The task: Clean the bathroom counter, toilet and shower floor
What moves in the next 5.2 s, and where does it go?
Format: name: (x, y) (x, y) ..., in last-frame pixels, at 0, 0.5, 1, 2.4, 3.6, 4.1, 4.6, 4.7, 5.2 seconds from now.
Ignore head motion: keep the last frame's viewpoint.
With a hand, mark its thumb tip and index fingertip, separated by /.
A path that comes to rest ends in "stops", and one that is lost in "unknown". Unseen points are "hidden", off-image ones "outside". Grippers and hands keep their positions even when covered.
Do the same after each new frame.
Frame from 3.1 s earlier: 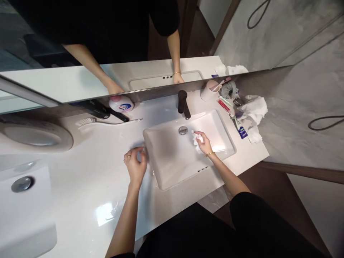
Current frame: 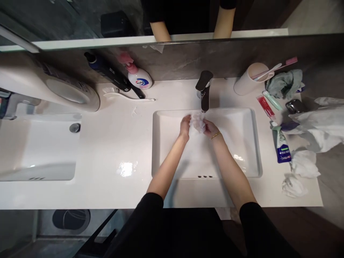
wet white tissue wad: (197, 123) (200, 126) (198, 128) (184, 126) (171, 157) (181, 164) (212, 163) (227, 161) (163, 174)

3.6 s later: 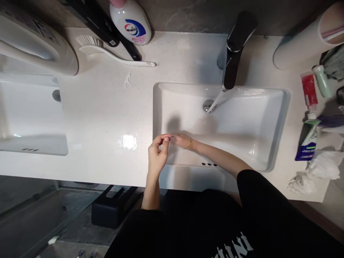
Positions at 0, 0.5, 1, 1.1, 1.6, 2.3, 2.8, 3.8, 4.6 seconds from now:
wet white tissue wad: (173, 139) (184, 147) (217, 149) (233, 148) (165, 156) (196, 110) (222, 110) (203, 108) (243, 59)
left hand: (167, 137)/(171, 136) (148, 141)/(152, 138) (159, 141)/(162, 139) (160, 141)/(163, 139) (157, 141)/(161, 139) (180, 134)/(182, 134) (196, 128)/(199, 128) (195, 129)/(200, 129) (203, 125)/(208, 125)
right hand: (174, 138)/(170, 138) (185, 147)/(181, 148) (217, 149)/(215, 149) (233, 150)/(229, 150) (166, 157)/(164, 155) (196, 117)/(193, 118) (225, 106)/(222, 103) (200, 110)/(200, 109) (231, 56)/(236, 52)

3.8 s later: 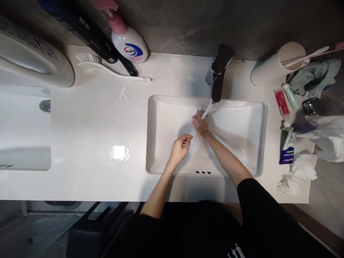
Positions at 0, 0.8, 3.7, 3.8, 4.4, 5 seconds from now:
wet white tissue wad: (196, 118) (225, 79) (196, 127) (197, 127) (207, 130) (199, 129)
dark faucet lever: (223, 59) (222, 58) (218, 65) stops
left hand: (189, 139)/(193, 138) (195, 134)/(200, 134) (193, 122)/(195, 124) (193, 121)/(196, 123) (212, 130)/(211, 127) (209, 125)/(200, 132)
right hand: (193, 120)/(193, 119) (216, 76)/(219, 74) (236, 61)/(232, 65) (231, 77)/(227, 80) (212, 138)/(207, 135) (222, 141)/(217, 137)

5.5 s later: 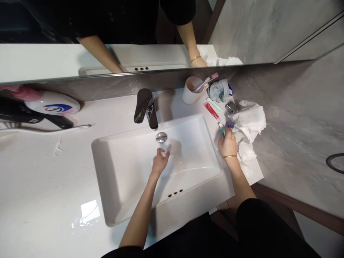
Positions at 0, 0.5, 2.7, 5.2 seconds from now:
wet white tissue wad: (162, 153) (147, 164) (154, 164) (165, 156)
blue and green toothpaste tube: (224, 132) (224, 126) hidden (199, 84)
left hand: (168, 152)/(166, 153) (156, 158)/(152, 167) (160, 155)/(161, 166) (170, 150)/(170, 160)
right hand: (222, 139)/(225, 127) (225, 128)/(222, 121) unknown

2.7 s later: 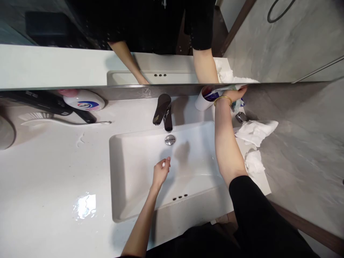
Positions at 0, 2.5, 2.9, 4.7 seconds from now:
wet white tissue wad: (163, 165) (174, 159) (175, 158) (175, 162)
shiny dark compact shaver: (241, 117) (243, 115) hidden (243, 107)
grey-blue cleaning cloth: (235, 106) (235, 106) (235, 106) (229, 110)
left hand: (170, 157)/(170, 168) (180, 153)/(179, 163) stops

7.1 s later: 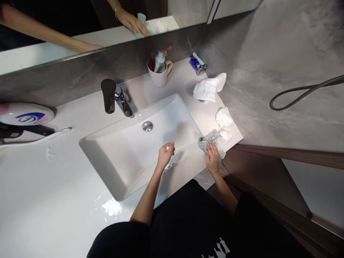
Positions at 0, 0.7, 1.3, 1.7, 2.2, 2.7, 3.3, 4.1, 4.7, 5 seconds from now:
wet white tissue wad: (167, 148) (74, 219) outside outside (14, 236) (24, 211) (37, 195) outside hidden hidden
grey-blue cleaning cloth: (210, 143) (136, 200) (84, 161) (103, 204) (86, 176) (81, 184) stops
black electric trimmer: (40, 130) (40, 130) (40, 130) (40, 130) (40, 130) (40, 130) (41, 142) outside outside hidden
left hand: (172, 142)/(173, 151) (77, 207)/(92, 211) outside (41, 155)/(40, 153) (35, 166)/(38, 164) (27, 206)/(32, 203) (41, 191)/(47, 187) outside unknown
right hand: (207, 155)/(203, 145) (128, 222)/(125, 207) (85, 169)/(82, 161) (79, 234)/(74, 230) (79, 189)/(71, 188) (27, 137)/(36, 131) (24, 148)/(44, 139) outside unknown

